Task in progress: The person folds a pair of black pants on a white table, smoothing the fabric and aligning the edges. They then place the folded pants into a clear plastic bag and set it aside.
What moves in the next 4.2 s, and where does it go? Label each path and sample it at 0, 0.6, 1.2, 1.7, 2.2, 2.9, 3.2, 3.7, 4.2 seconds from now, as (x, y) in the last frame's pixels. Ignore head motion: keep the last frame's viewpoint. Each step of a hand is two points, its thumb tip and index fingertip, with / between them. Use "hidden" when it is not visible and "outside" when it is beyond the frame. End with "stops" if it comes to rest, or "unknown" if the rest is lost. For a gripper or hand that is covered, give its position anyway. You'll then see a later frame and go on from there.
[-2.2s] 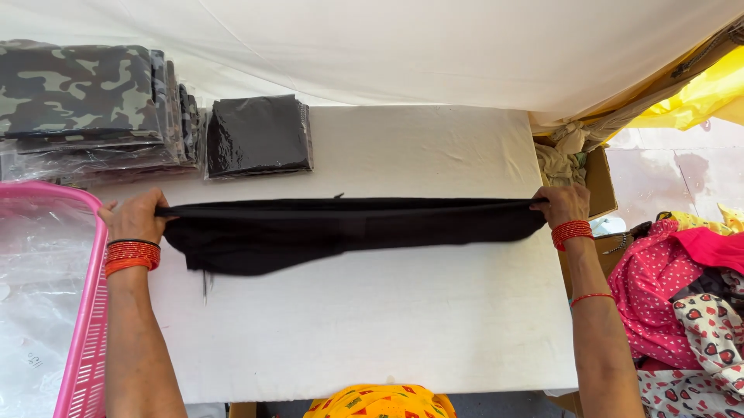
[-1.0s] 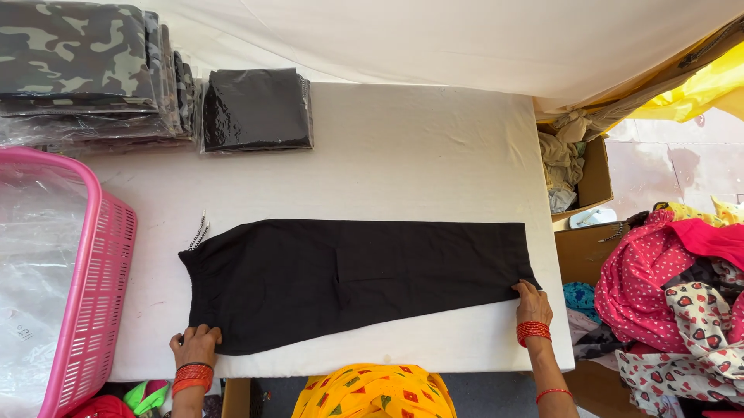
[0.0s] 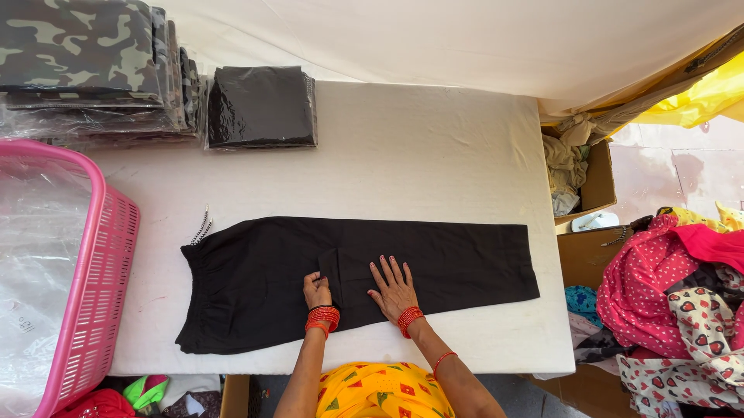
left hand: (325, 276)/(321, 272) (356, 263)/(359, 250) (363, 267)/(360, 245) (348, 248)/(345, 231) (295, 230)/(286, 210) (333, 258)/(315, 236) (278, 290)/(255, 272) (272, 289)/(248, 274) (301, 295)/(287, 271)
right hand: (367, 290)/(370, 262) (355, 302)/(360, 271) (363, 314)/(367, 283) (347, 293)/(351, 267) (491, 230)/(510, 213) (376, 268)/(394, 241) (466, 267)/(485, 248) (498, 261)/(528, 253) (440, 274)/(455, 251)

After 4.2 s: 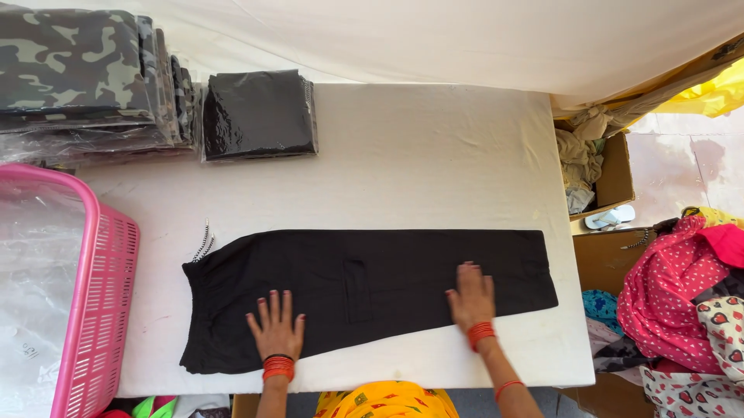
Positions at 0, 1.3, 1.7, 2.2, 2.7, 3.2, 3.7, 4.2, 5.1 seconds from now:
black pants: (358, 288) (360, 294) (360, 295) (363, 294) (375, 200) (367, 258) (364, 294) stops
left hand: (303, 316)/(289, 291) (233, 250)/(234, 238) (220, 264)/(224, 256) (210, 264)/(205, 257) (152, 231)/(155, 232) (181, 329)/(197, 317) (207, 385)/(218, 355) (372, 289)/(367, 264) (366, 296)/(358, 270)
right hand: (449, 291)/(463, 266) (512, 250)/(522, 227) (517, 262)/(514, 235) (528, 254)/(532, 240) (586, 215)/(577, 206) (553, 276)/(545, 267) (547, 311)/(536, 290) (402, 284)/(410, 257) (387, 298)/(403, 268)

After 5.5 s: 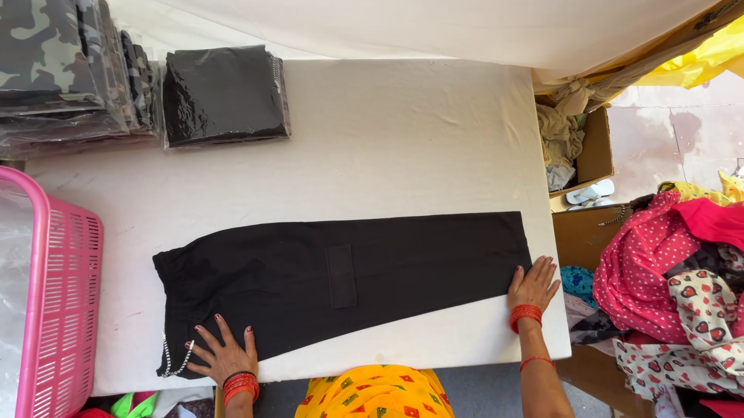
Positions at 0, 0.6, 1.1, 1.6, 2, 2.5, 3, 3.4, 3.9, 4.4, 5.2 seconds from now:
black pants: (341, 279) (341, 279) (314, 304) (282, 296) (280, 294) (281, 290) (281, 290) (281, 290) (281, 290) (281, 290) (297, 290)
left hand: (250, 328)/(217, 316) (280, 306)/(266, 288) (310, 266)/(328, 264) (292, 282)/(291, 275) (291, 281)/(289, 265) (305, 289)/(288, 266) (287, 289)/(274, 264) (338, 280)/(336, 254) (281, 258)/(266, 240) (313, 298)/(296, 274) (292, 290)/(297, 267)
right hand: (519, 268)/(545, 257) (509, 263)/(538, 265) (417, 265)/(427, 262) (353, 338)/(352, 323) (384, 311)/(394, 285) (374, 303)/(385, 269) (377, 317)/(386, 286) (348, 270)/(351, 240) (375, 228)/(397, 205) (384, 286)/(405, 262) (401, 269)/(403, 268)

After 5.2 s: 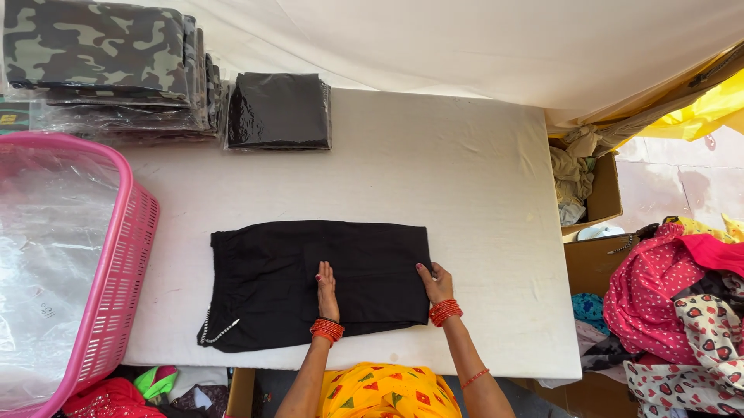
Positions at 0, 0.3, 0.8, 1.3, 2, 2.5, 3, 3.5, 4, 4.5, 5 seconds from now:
black pants: (320, 282) (392, 283) (386, 284) (371, 281) (371, 276) (371, 276) (371, 276) (371, 276) (371, 276) (371, 276) (373, 282)
left hand: (318, 276)/(322, 260) (385, 274)/(393, 263) (417, 308)/(412, 289) (379, 335)/(399, 339) (379, 281)/(376, 259) (352, 253)/(353, 233) (359, 262)/(355, 238) (337, 231)/(336, 213) (349, 242)/(341, 222) (304, 297)/(289, 279) (333, 293)/(311, 287)
right hand: (418, 266)/(419, 267) (491, 284)/(489, 284) (420, 280)/(427, 279) (335, 276)/(343, 272) (371, 299)/(382, 267) (359, 348)/(357, 321) (377, 301)/(382, 272) (415, 234)/(430, 216) (425, 295)/(445, 277) (387, 343)/(389, 313) (409, 286)/(428, 285)

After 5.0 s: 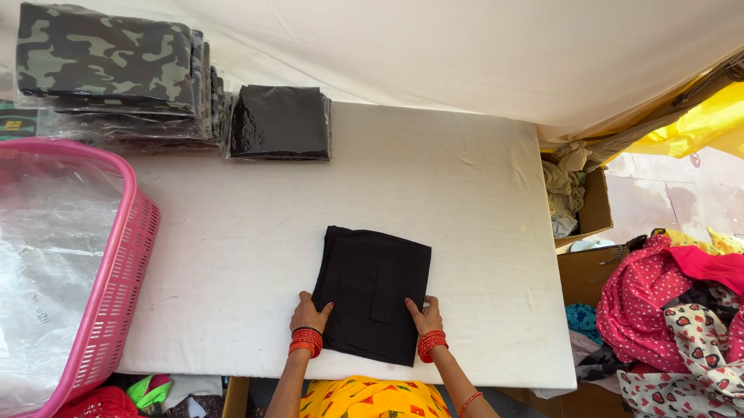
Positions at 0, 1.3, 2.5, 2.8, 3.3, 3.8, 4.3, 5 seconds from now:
black pants: (372, 294) (414, 280) (414, 280) (414, 280) (410, 279) (405, 279) (405, 278) (408, 261)
clear plastic bag: hidden hidden (239, 214) (261, 248) (262, 258) (267, 319) (286, 340) (286, 340)
left hand: (332, 304)/(310, 298) (116, 240)/(96, 225) (305, 293)/(332, 280) (307, 319)/(320, 316) (332, 315)/(320, 292) (346, 335)/(355, 319) (386, 322)/(366, 335) (428, 304)/(417, 305)
right hand: (408, 298)/(426, 298) (411, 325)/(418, 304) (411, 325)/(418, 304) (414, 325)/(421, 303) (458, 303)/(482, 293) (455, 293)/(469, 295) (448, 298)/(457, 296) (439, 315)/(428, 292)

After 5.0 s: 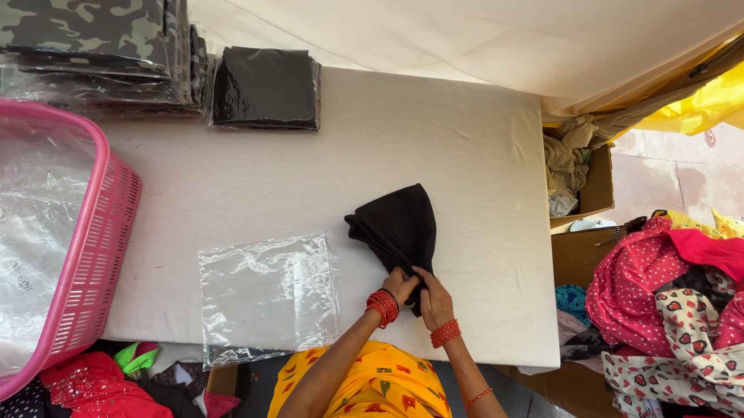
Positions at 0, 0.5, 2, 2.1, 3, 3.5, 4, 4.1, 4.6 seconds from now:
black pants: (399, 235) (405, 234) (367, 256) (366, 255) (367, 263) (370, 267) (377, 282) stops
clear plastic bag: (267, 298) (271, 297) (287, 215) (285, 211) (306, 217) (300, 221) (280, 234) (280, 232) (289, 248)
left hand: (417, 278)/(407, 279) (336, 289)/(314, 260) (330, 236)/(350, 210) (330, 238)/(351, 208) (339, 255)/(371, 215) (326, 258)/(347, 215) (326, 270)/(342, 249) (329, 269)/(334, 246) (325, 265)/(352, 234)
right hand: (427, 289)/(416, 266) (416, 278)/(424, 267) (410, 305)/(409, 296) (409, 305)/(407, 295) (413, 306)/(408, 298) (421, 302)/(420, 294) (429, 310)/(424, 301) stops

